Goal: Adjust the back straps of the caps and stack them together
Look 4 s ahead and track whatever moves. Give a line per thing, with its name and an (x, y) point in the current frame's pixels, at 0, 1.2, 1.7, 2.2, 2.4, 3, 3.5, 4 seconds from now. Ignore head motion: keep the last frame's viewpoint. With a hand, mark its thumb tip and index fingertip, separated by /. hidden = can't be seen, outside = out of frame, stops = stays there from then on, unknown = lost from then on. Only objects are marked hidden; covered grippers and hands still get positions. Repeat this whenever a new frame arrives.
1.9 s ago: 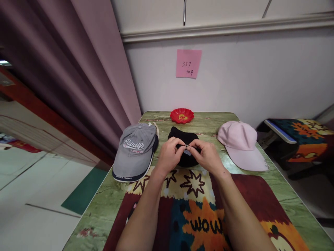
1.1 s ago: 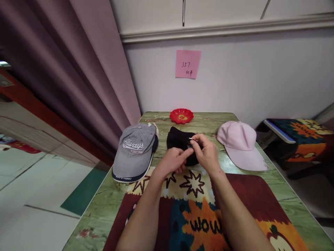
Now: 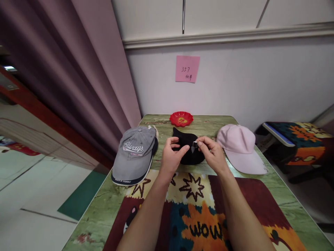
left hand: (188, 147)/(180, 141) (189, 146)/(185, 146) (188, 145)/(186, 146) (187, 146)/(184, 147) (187, 146)/(184, 146) (185, 148)/(190, 143) (189, 150)/(190, 150) (188, 148)/(189, 151)
right hand: (199, 143)/(196, 145) (187, 149)/(183, 143) (188, 148)/(185, 144) (189, 148)/(185, 143) (189, 148)/(188, 141) (191, 149)/(189, 147) (193, 148)/(191, 149) (191, 147)/(189, 147)

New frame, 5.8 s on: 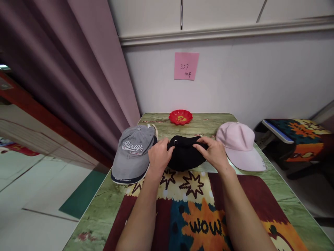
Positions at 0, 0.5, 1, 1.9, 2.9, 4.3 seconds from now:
black baseball cap: (185, 153) (183, 153) (188, 153) (180, 152) (190, 150) (258, 126)
left hand: (172, 147)/(170, 145) (167, 148)/(163, 145) (170, 147)/(167, 147) (155, 138)/(157, 135) (167, 135)/(176, 134) (179, 142)/(182, 141)
right hand: (195, 145)/(197, 144) (202, 154)/(206, 153) (204, 145)/(207, 145) (206, 154)/(199, 140) (208, 133)/(205, 134) (288, 144)/(285, 132)

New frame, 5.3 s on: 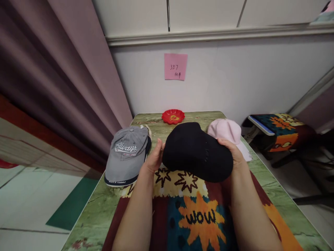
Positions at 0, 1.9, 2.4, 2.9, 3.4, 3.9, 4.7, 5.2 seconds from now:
black baseball cap: (196, 151) (228, 134) (224, 133) stops
grey "Always" baseball cap: (126, 154) (126, 154) (126, 154) (126, 154) (126, 154) (129, 150) (130, 141) (182, 145)
left hand: (161, 138)/(175, 140) (171, 140)/(172, 141) (170, 140)/(170, 141) (157, 137)/(157, 136) (125, 142)/(114, 138) (118, 145)/(118, 144) (116, 134)/(115, 134) (164, 135)/(164, 134)
right hand: (218, 141)/(214, 138) (249, 139)/(249, 137) (228, 136)/(242, 132) unknown

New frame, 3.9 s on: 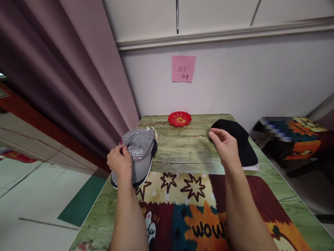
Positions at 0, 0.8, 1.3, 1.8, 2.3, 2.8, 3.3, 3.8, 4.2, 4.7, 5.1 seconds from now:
grey "Always" baseball cap: (136, 153) (138, 147) (191, 152) (191, 154) (195, 153) (196, 147) (196, 144) (201, 144) (204, 144) (202, 144) (195, 146)
left hand: (125, 147)/(126, 146) (123, 138)/(123, 137) (172, 140)/(172, 139) (163, 138)/(178, 138) (171, 140)/(176, 141) (177, 145)/(177, 134) (175, 142)/(172, 133) (179, 147)/(176, 146) (184, 152)/(180, 150) (183, 146)/(181, 149) (184, 150)/(182, 142)
right hand: (209, 133)/(210, 130) (207, 133)/(207, 131) (200, 138)/(196, 138) (204, 140)/(199, 135) (206, 137)/(203, 135) (215, 134)/(212, 130) (217, 133)/(211, 129) (212, 140)/(214, 129) (213, 139)/(216, 128) (225, 130)/(218, 126) (210, 137)/(208, 138)

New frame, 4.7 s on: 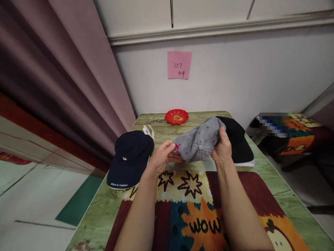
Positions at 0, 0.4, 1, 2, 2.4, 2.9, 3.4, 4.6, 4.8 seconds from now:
grey "Always" baseball cap: (197, 142) (190, 144) (188, 151) (186, 156) stops
left hand: (179, 144)/(177, 147) (180, 148)/(178, 141) (181, 150)/(177, 153) (182, 145)/(181, 143) (182, 146)/(182, 142) (182, 145)/(182, 142) (180, 143)/(179, 139) (183, 149)/(183, 144) (182, 148)/(180, 143)
right hand: (220, 128)/(214, 123) (205, 135)/(204, 135) (202, 131)/(200, 135) (184, 144)/(183, 148) (182, 140)/(188, 146) (181, 141)/(183, 145) (186, 137)/(188, 144) (182, 143)/(185, 149) (180, 145)/(181, 140)

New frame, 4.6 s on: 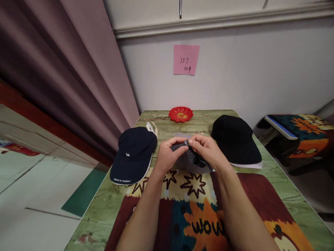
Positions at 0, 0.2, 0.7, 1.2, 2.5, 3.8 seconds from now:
left hand: (189, 147)/(188, 142) (187, 145)/(185, 140) (186, 141)/(184, 145) (180, 141)/(180, 144) (194, 150)/(186, 145) (193, 148)/(194, 142)
right hand: (188, 141)/(190, 147) (185, 142)/(186, 138) (185, 145)/(184, 141) (185, 146)/(181, 140) (194, 138)/(195, 139) (195, 141)/(195, 139)

